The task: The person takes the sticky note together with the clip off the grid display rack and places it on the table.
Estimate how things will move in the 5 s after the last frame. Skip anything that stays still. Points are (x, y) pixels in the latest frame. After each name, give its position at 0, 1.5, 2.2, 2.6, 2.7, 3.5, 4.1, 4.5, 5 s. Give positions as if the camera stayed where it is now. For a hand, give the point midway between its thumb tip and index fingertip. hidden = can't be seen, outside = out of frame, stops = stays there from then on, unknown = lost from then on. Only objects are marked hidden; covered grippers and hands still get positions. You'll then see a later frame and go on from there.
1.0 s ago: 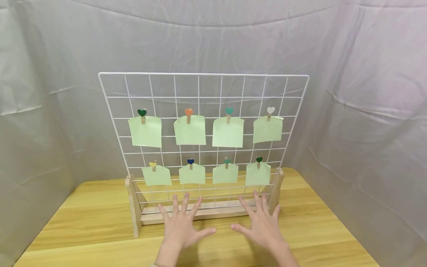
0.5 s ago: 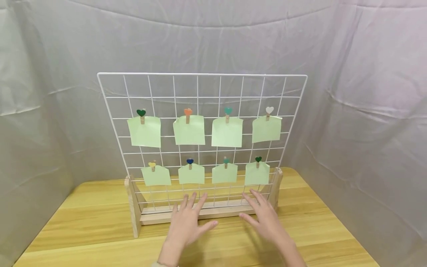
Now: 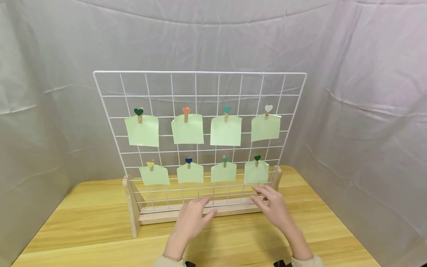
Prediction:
light green sticky note: (256, 173) (256, 173) (256, 173) (256, 173) (256, 173) (256, 173) (255, 173) (256, 175) (258, 183)
dark green heart clip: (257, 160) (257, 160) (257, 160) (257, 159) (257, 160) (257, 160) (257, 161) (260, 158) (265, 167)
left hand: (217, 203) (239, 181) (248, 177) (250, 176) (251, 175) (251, 174) (249, 173) (250, 176) (249, 186)
right hand: (253, 193) (263, 162) (258, 156) (256, 156) (256, 156) (256, 157) (258, 157) (262, 157) (267, 163)

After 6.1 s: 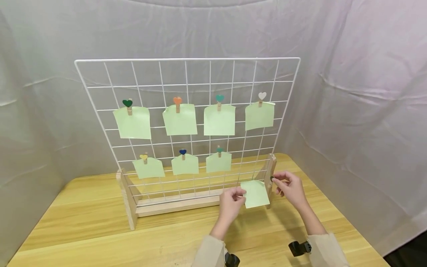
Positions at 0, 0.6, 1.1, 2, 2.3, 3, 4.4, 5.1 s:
light green sticky note: (255, 194) (257, 204) (262, 212) (270, 219) (271, 218) (272, 219) (266, 222) (266, 222)
dark green heart clip: (272, 181) (277, 198) (281, 202) (284, 210) (284, 210) (284, 211) (285, 211) hidden
left hand: (246, 196) (249, 207) (253, 213) (260, 220) (263, 219) (261, 218) (245, 198) (232, 186)
right hand: (275, 179) (279, 193) (283, 198) (285, 206) (286, 206) (286, 207) (264, 188) (244, 177)

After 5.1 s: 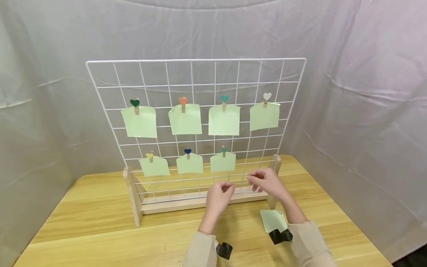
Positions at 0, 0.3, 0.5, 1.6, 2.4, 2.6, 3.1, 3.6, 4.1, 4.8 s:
light green sticky note: (223, 162) (223, 162) (223, 162) (223, 162) (222, 163) (222, 164) (223, 166) (224, 167) (226, 169) (227, 178)
teal heart clip: (223, 151) (223, 151) (223, 151) (223, 151) (224, 150) (224, 151) (224, 150) (225, 150) (229, 149) (234, 155)
left hand: (236, 186) (230, 181) (225, 178) (215, 164) (214, 163) (214, 163) (215, 165) (215, 166) (217, 170) (217, 178)
right hand: (248, 178) (241, 173) (238, 168) (228, 149) (222, 146) (222, 147) (223, 148) (224, 147) (229, 145) (234, 153)

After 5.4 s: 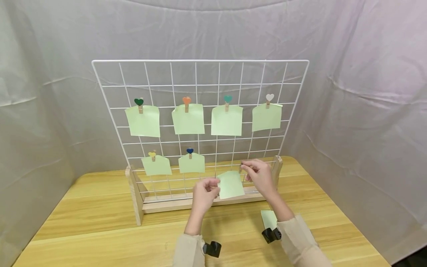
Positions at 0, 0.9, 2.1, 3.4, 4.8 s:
light green sticky note: (231, 185) (237, 199) (244, 212) (247, 216) (239, 221)
teal heart clip: (241, 168) (251, 188) (261, 215) (261, 225) (261, 224)
left hand: (221, 185) (228, 199) (236, 211) (238, 214) (218, 191)
right hand: (242, 165) (254, 186) (263, 211) (262, 219) (238, 193)

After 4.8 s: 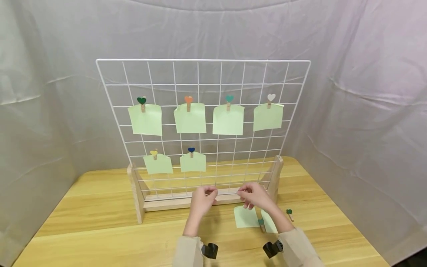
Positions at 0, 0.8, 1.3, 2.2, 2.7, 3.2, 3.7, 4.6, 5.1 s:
left hand: (219, 190) (206, 184) (198, 180) (186, 171) (182, 168) (183, 165) (185, 166) stops
right hand: (239, 193) (223, 182) (213, 175) (201, 159) (193, 149) (189, 147) (190, 146) (190, 148) (191, 150)

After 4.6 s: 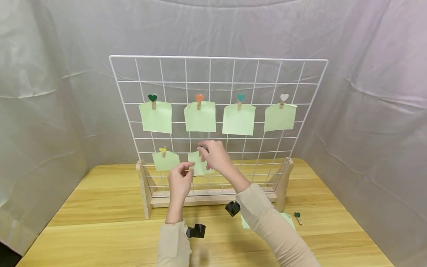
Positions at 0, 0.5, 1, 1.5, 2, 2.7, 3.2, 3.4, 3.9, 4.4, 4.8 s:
light green sticky note: (199, 164) (199, 165) (198, 166) (200, 170) (202, 173) (204, 177) (205, 181) (207, 185) (211, 191) (215, 198) (220, 203)
dark blue heart clip: (199, 151) (200, 151) (200, 151) (200, 151) (204, 152) (211, 162) (216, 169) (218, 172) (223, 181) (228, 189) (233, 196)
left hand: (194, 167) (193, 167) (193, 169) (193, 174) (194, 177) (195, 181) (197, 186) (198, 189) (203, 195) (207, 201) (211, 206)
right hand: (198, 147) (200, 148) (201, 149) (202, 147) (204, 149) (211, 157) (217, 166) (219, 170) (225, 178) (231, 187) (235, 193)

